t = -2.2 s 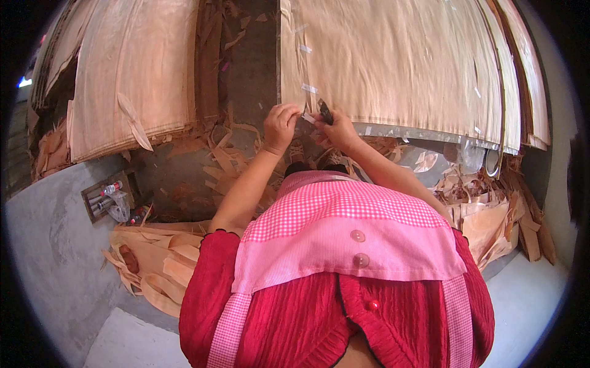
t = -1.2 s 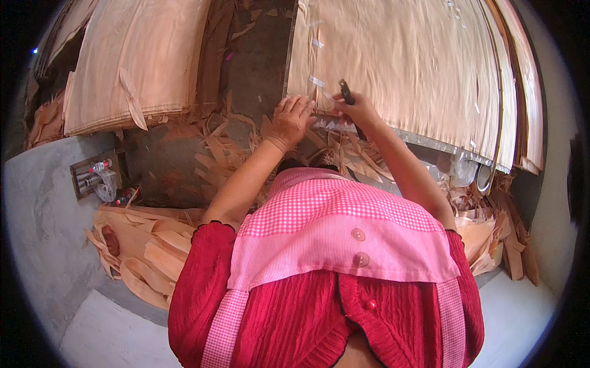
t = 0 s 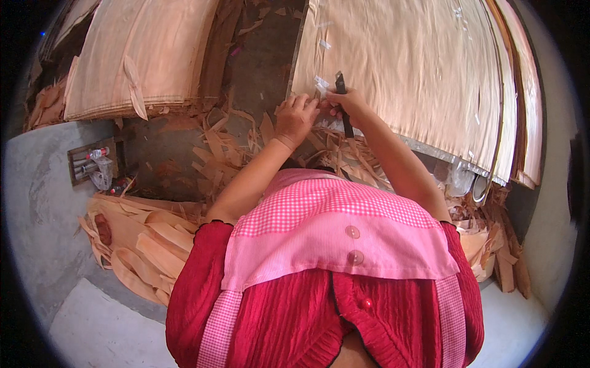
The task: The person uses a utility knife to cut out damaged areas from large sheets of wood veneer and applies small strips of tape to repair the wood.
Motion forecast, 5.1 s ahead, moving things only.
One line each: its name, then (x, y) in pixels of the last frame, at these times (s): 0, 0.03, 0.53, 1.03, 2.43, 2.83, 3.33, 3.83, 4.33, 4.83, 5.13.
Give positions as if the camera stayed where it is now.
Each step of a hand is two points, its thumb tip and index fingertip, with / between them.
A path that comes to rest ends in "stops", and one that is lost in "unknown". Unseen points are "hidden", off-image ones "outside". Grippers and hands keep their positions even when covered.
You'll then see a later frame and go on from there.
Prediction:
black utility knife: (344, 104) (345, 104) (338, 101) (339, 100) (375, 119) (403, 165) (484, 193) (479, 177) (476, 258) (507, 215) hidden
long bamboo stick: (499, 74) (499, 74) (499, 74) (499, 74) (499, 74) (499, 74) (499, 74) (505, 83) (507, 121) (527, 116) (526, 117)
left hand: (315, 113)/(314, 102) (315, 113)/(314, 101) (316, 118)/(315, 106) (314, 116)/(315, 103) (338, 137)/(336, 109) (323, 136)/(327, 110) (359, 134)/(359, 115) (431, 102)/(428, 84) stops
right hand: (327, 94)/(326, 96) (329, 94)/(327, 96) (321, 99)/(324, 104) (322, 99)/(324, 105) (362, 123)/(361, 121) (395, 159)/(393, 156) (481, 194)/(487, 191) (477, 176)/(482, 172) (477, 251)/(481, 248) (507, 211)/(512, 208) (501, 199)/(504, 196)

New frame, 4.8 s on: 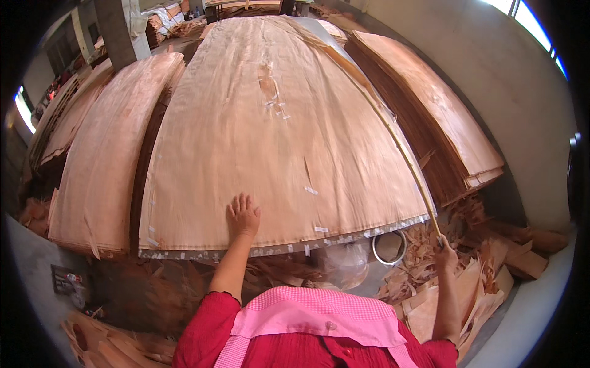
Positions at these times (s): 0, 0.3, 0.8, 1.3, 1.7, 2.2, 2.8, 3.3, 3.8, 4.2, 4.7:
long bamboo stick: (387, 129) (409, 132) (414, 114) (407, 106) (403, 113) (412, 110) (423, 132) (428, 138) (429, 135) (427, 136) (411, 126)
right hand: (438, 243)/(443, 233) (428, 236)/(433, 229) (446, 213)/(448, 204) (434, 217)/(437, 211) (433, 217)/(436, 210) (433, 215)/(436, 208) (466, 302)/(470, 297) (472, 307)/(480, 299) (480, 295)/(483, 289) (479, 297)/(482, 292) (443, 247)/(446, 246)

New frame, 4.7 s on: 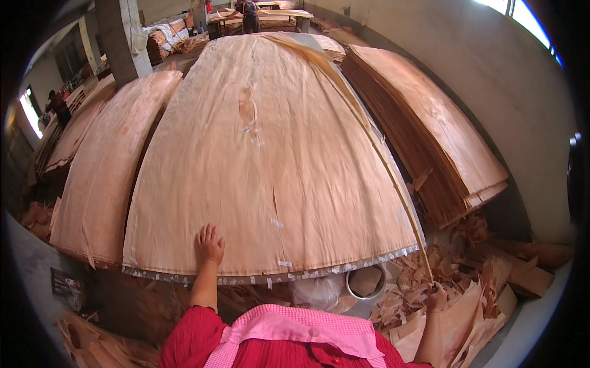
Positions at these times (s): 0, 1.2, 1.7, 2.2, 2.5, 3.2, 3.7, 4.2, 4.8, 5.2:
black utility knife: (433, 291) (415, 249) (332, 222) (292, 258) (223, 248) (113, 301) (75, 297) (80, 343) hidden hidden
long bamboo stick: (383, 158) (368, 147) (303, 126) (308, 118) stops
left hand: (223, 240)/(215, 227) (220, 240)/(213, 227) (222, 238)/(215, 226) (202, 289)/(196, 276) (165, 366)/(157, 362) outside (123, 362)/(126, 362) (98, 335)/(101, 335) (118, 367)/(125, 365) outside
right hand: (429, 285)/(434, 283) (406, 248)/(407, 254) (329, 223)/(334, 220) (293, 259)/(289, 245) (220, 251)/(212, 239) (112, 305)/(115, 303) (77, 301)/(78, 302) (81, 346)/(81, 346) unknown

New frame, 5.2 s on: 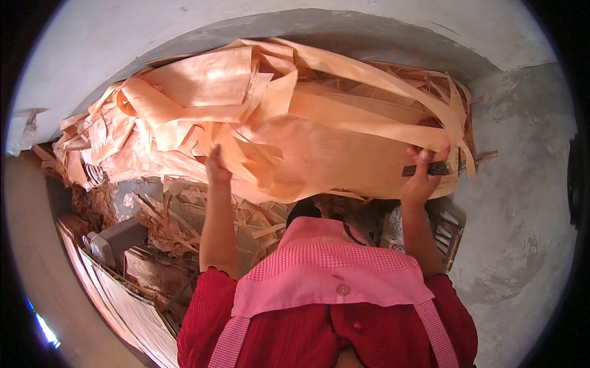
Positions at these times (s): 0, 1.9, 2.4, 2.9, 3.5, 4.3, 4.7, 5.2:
black utility knife: (425, 169) hidden hidden hidden (94, 349) (101, 228) (89, 206) (78, 185)
long veneer strip with a knot notch: (364, 120) hidden hidden outside (105, 274) (96, 290) (99, 298) (87, 292)
bunch of veneer scraps: (247, 152) (306, 104) (282, 157) hidden hidden hidden hidden hidden
left hand: (217, 146)/(223, 139) (258, 119)/(262, 116) (376, 191)/(388, 173) outside/(70, 222) (103, 331)/(99, 324) (86, 337)/(80, 331) (89, 339)/(86, 335) (99, 332)/(98, 329)

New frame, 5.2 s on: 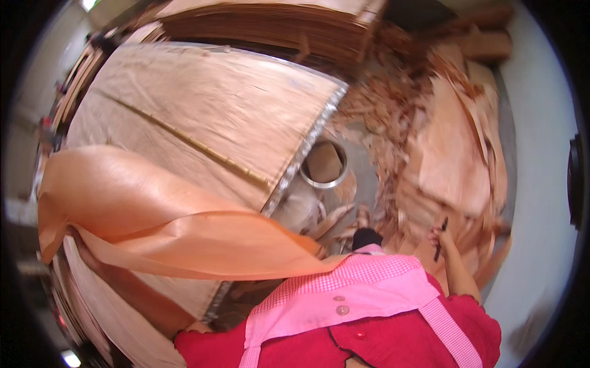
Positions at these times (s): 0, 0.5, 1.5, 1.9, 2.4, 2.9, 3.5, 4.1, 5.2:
black utility knife: (441, 239) (387, 93) (303, 3) (239, 1) (181, 33) (147, 39) (129, 41) (136, 69) (163, 38)
long veneer strip with a knot notch: (189, 230) (217, 315) (186, 53) (181, 58) (182, 56) (135, 52) (124, 77) (123, 92) (189, 56)
right hand: (433, 226)/(431, 224) (380, 95)/(375, 92) (295, 5)/(291, 7) (232, 4)/(227, 7) (182, 35)/(174, 38) (149, 41)/(138, 45) (123, 43)/(124, 43) (137, 72)/(130, 76) (162, 42)/(162, 41)

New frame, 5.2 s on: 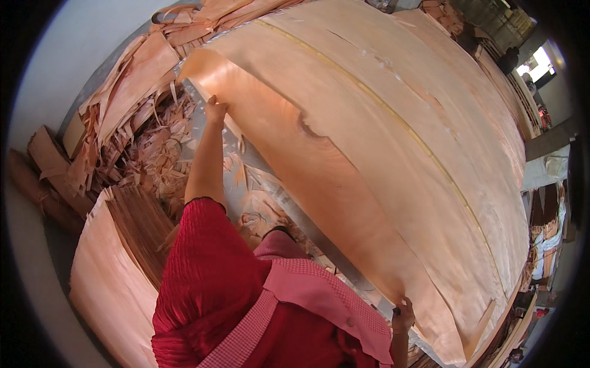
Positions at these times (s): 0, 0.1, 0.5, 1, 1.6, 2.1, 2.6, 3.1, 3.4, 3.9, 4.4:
black utility knife: (396, 315) (394, 313) (386, 293) (388, 298) (393, 309) (390, 304) (389, 306) (384, 306) (382, 307) (385, 298) (385, 282)
long veneer strip with a knot notch: (323, 184) (314, 176) (281, 156) (277, 136) (274, 153) (276, 149) (276, 147) (273, 157) (292, 172) (296, 174) (296, 184)
left hand: (227, 105)/(219, 96) (221, 106)/(215, 98) (203, 90)/(195, 87) (216, 67)/(207, 63) (214, 85)/(202, 78) (219, 78)/(205, 74) (220, 79)/(204, 74) (212, 84)/(205, 77) (211, 78)/(202, 77) stops
right hand: (398, 308)/(399, 305) (396, 308)/(396, 304) (387, 294)/(386, 279) (391, 299)/(390, 287) (394, 310)/(395, 299) (392, 305)/(392, 295) (390, 306)/(391, 294) (386, 312)/(386, 303) (379, 303)/(386, 297) (377, 292)/(388, 294) (382, 281)/(388, 276)

